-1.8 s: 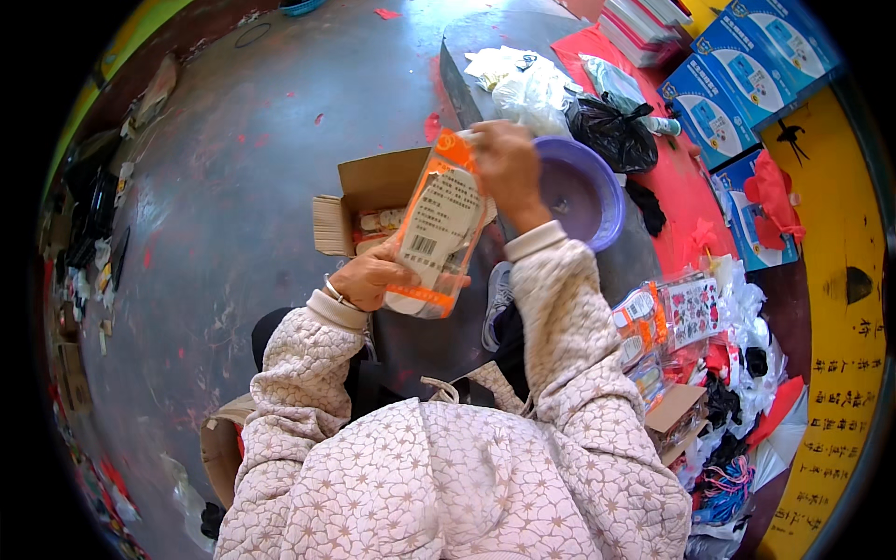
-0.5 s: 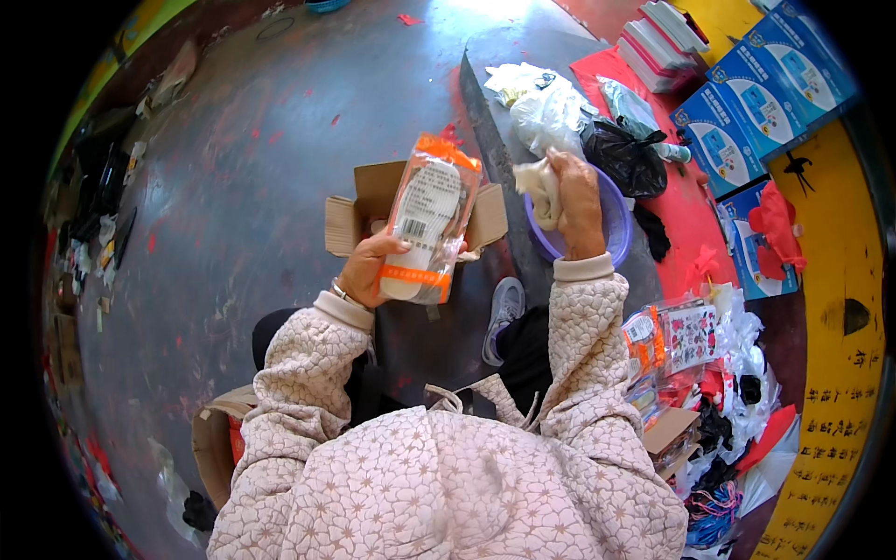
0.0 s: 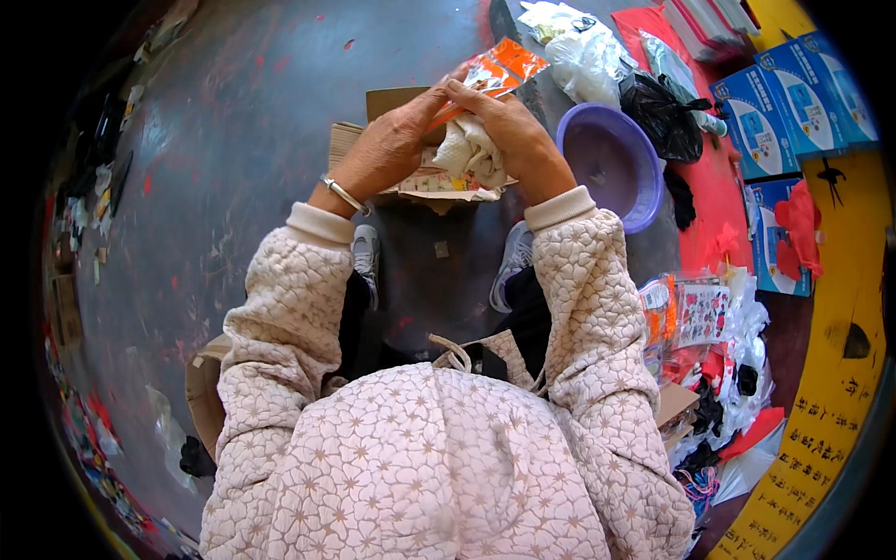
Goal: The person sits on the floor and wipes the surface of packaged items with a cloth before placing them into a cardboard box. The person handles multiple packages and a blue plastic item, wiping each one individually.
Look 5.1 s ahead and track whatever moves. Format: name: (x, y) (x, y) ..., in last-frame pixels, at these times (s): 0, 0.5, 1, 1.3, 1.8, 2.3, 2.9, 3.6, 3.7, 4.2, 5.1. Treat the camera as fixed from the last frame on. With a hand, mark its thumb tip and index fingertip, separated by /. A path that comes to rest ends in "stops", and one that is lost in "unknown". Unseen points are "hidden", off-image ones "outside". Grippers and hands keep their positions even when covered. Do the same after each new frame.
orange insole packet: (483, 81) (442, 122) (421, 164) (423, 174) (420, 175) (419, 171) (435, 174) stops
off-white wiping cloth: (469, 151) (456, 167) (441, 190) (451, 194) hidden hidden (441, 178) (433, 183) (436, 182) (447, 179) (466, 174)
left hand: (434, 135)/(458, 73) (362, 88)/(332, 41) (366, 97)/(354, 58) (359, 105)/(352, 67) (366, 108)/(362, 70) (365, 113)/(370, 86) (371, 118)/(380, 92) (374, 124)/(386, 97) (375, 124)/(388, 97) (381, 127)/(392, 102) (391, 137)/(402, 116)
right hand: (452, 85)/(445, 97) (454, 124)/(442, 134) (431, 165)/(434, 170) (448, 183)/(449, 178) (444, 179)/(444, 179) (442, 165)/(440, 165) (412, 164)/(418, 155) (397, 177)/(396, 170) (399, 174)/(399, 169) (413, 179)/(414, 182) (437, 167)/(438, 171)

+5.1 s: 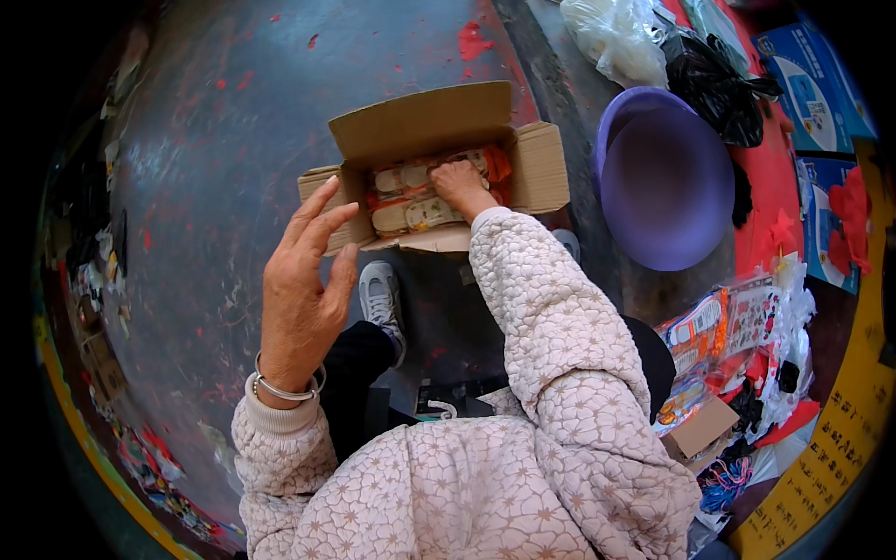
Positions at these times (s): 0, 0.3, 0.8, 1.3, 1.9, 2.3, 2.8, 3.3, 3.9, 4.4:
off-white wiping cloth: (480, 182) (472, 177) (458, 170) (501, 198) (393, 183) (508, 295) (615, 405) (626, 412) (628, 364) (635, 391)
left hand: (348, 248)/(354, 209) (357, 259)/(365, 220) (373, 265)/(380, 228) (386, 269)/(389, 233) (406, 273)/(421, 239) (391, 212)/(366, 138) (469, 308)/(451, 246) (457, 288)/(440, 229) (472, 285)/(455, 236) (498, 281)/(494, 239)
right hand: (443, 181)/(446, 183) (433, 191)/(434, 190) (453, 185)/(458, 179) (467, 185)/(470, 183) (414, 172)/(416, 172) (544, 109)/(557, 110) (633, 396)/(632, 396) (649, 400)/(641, 402) (648, 348)/(648, 354) (661, 377)/(656, 375)

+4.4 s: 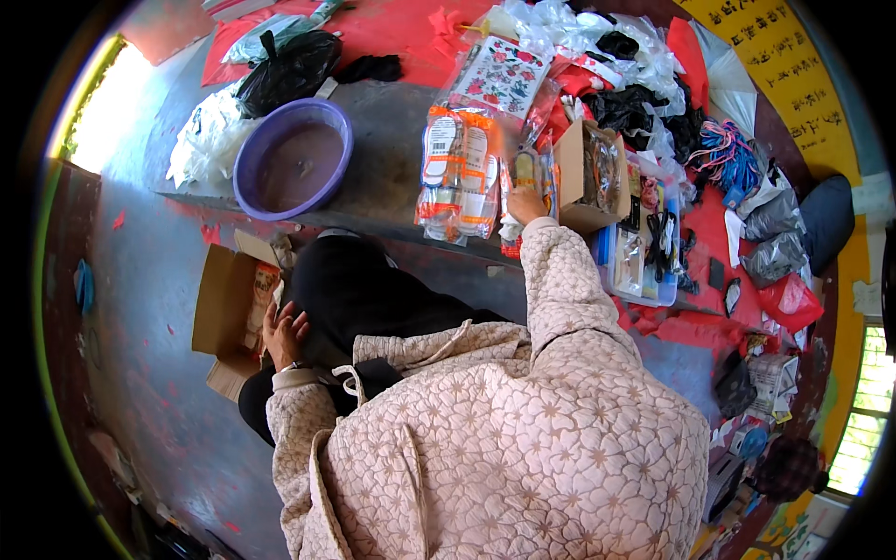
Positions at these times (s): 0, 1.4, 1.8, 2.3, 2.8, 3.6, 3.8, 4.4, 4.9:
orange insole packet: (515, 165) (204, 367) (214, 365) (211, 366) (190, 383) (204, 371) (211, 365) (186, 384) (230, 373)
off-white wiping cloth: (511, 228) (178, 362) (177, 343) (188, 275) (237, 383) (218, 300) (224, 319) (253, 363) (186, 358)
left hand: (283, 316)/(271, 304) (189, 372)/(196, 342) (218, 368)/(212, 336) (197, 371)/(206, 342) (182, 395)/(178, 363) (214, 385)/(202, 350) (198, 384)/(200, 344) (179, 394)/(171, 377) (219, 369)/(206, 346)
right hand: (506, 197)/(507, 201) (180, 352)/(173, 353) (172, 344)/(163, 334) (164, 269)/(162, 260) (241, 390)/(237, 387) (178, 293)/(194, 297) (191, 326)/(199, 329) (217, 347)/(224, 355) (188, 354)/(174, 345)

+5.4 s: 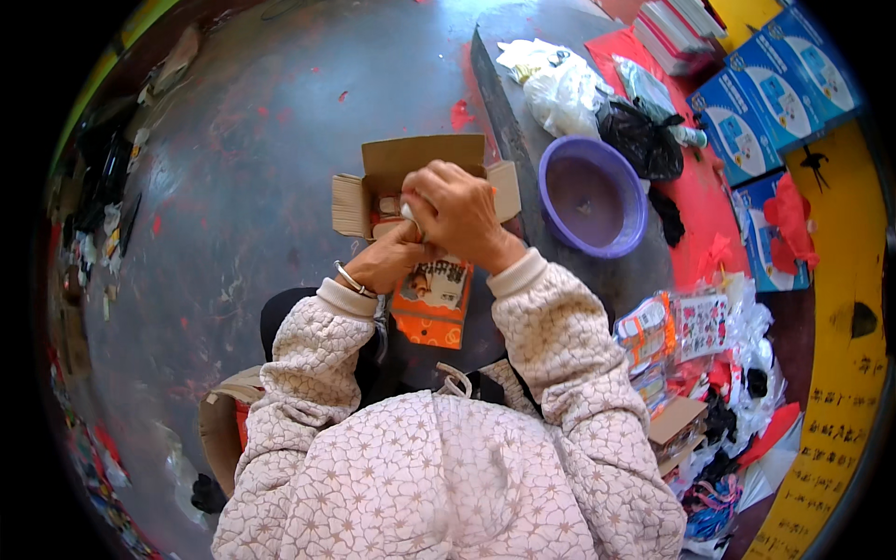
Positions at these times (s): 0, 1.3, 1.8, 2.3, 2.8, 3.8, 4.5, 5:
orange insole packet: (434, 277) (439, 241) (432, 255) (433, 242) (425, 265) (416, 222) (426, 216) (418, 233)
off-white wiping cloth: (412, 213) (430, 189) (457, 201) (522, 145) (419, 193) (501, 171) (470, 219) (464, 172)
left hand: (439, 251)/(446, 217) (424, 203)/(441, 202) (430, 219)/(444, 210) (426, 217)/(439, 211) (422, 226)/(438, 205) (380, 178)/(417, 175) (423, 221)/(430, 203) (417, 228)/(422, 212)
right hand: (410, 196)/(417, 191) (442, 173)/(446, 157) (481, 162)/(479, 173) (508, 147)/(515, 149) (423, 194)/(430, 175) (503, 142)/(494, 159) (453, 190)/(447, 195) (454, 165)/(463, 163)

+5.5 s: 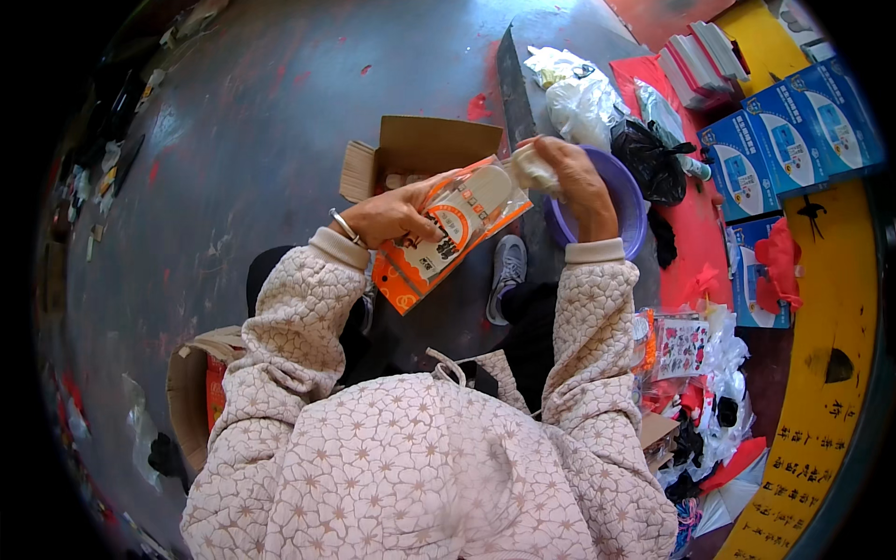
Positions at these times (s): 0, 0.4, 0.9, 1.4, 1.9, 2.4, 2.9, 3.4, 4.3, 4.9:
orange insole packet: (448, 228) (460, 162) (403, 141) (423, 164) (392, 147) (390, 138) (434, 167) (447, 192) (449, 187) (459, 200)
off-white wiping cloth: (532, 169) (542, 196) (480, 202) (482, 141) (476, 185) (445, 161) (457, 146) (560, 142) (508, 181) (508, 195)
left hand: (442, 239)/(466, 178) (375, 114)/(427, 125) (411, 133)/(429, 121) (427, 158)/(453, 150) (393, 134)/(416, 126) (395, 130)/(425, 123) (441, 182)/(456, 160) (447, 204)/(477, 180) (449, 191)/(475, 178) (457, 222)/(478, 204)
right hand: (529, 142)/(521, 155) (533, 145)/(518, 145) (495, 153)/(475, 163) (486, 143)/(493, 140) (471, 184)/(481, 181) (450, 162)/(457, 151) (461, 160)/(464, 142) (577, 126)/(567, 123) (521, 138)/(497, 152) (497, 149)/(499, 148)

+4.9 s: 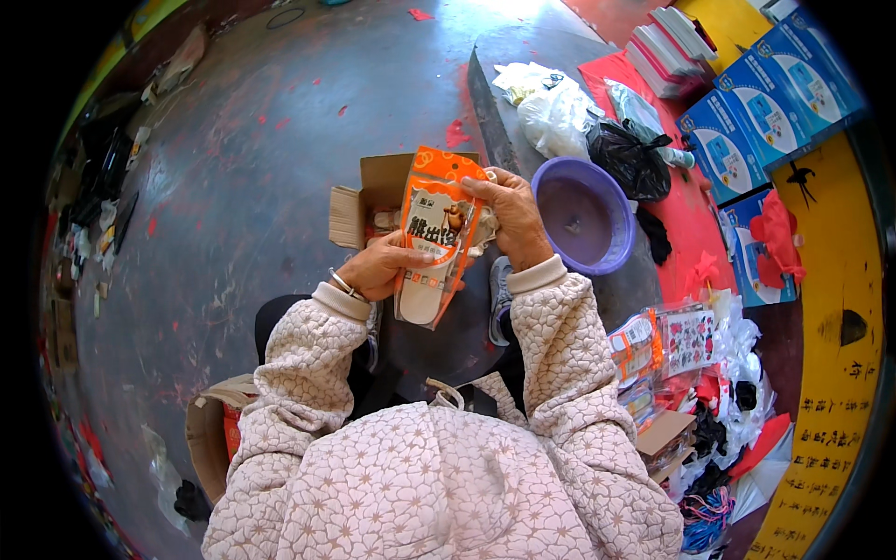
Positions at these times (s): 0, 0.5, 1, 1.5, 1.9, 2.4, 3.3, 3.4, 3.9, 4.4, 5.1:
orange insole packet: (437, 235) (458, 213) (462, 215) (455, 216) (436, 195) (485, 182) (428, 209) (427, 203) (431, 243) (419, 228) (384, 172)
off-white wiping cloth: (484, 224) (512, 210) (519, 208) (434, 202) (518, 196) (520, 189) (421, 228) (399, 255) (440, 181) (460, 183) hidden
left hand: (436, 258)/(456, 237) (416, 221)/(435, 219) (438, 241)/(448, 213) (434, 247)/(441, 211) (419, 225)/(425, 192) (387, 205)/(389, 182) (384, 189)/(432, 191) (379, 195)/(424, 197) (433, 269)/(445, 216) (419, 252)/(430, 206) (384, 150)/(411, 150)
right hand: (467, 180)/(470, 179) (507, 166)/(508, 167) (518, 163)/(513, 163) (427, 197)/(435, 192) (535, 157)/(517, 169) (502, 176)/(498, 174) (417, 224)/(418, 214) (397, 236)/(398, 229) (446, 174)/(448, 173) (469, 176)/(468, 175) (427, 211)/(422, 198)

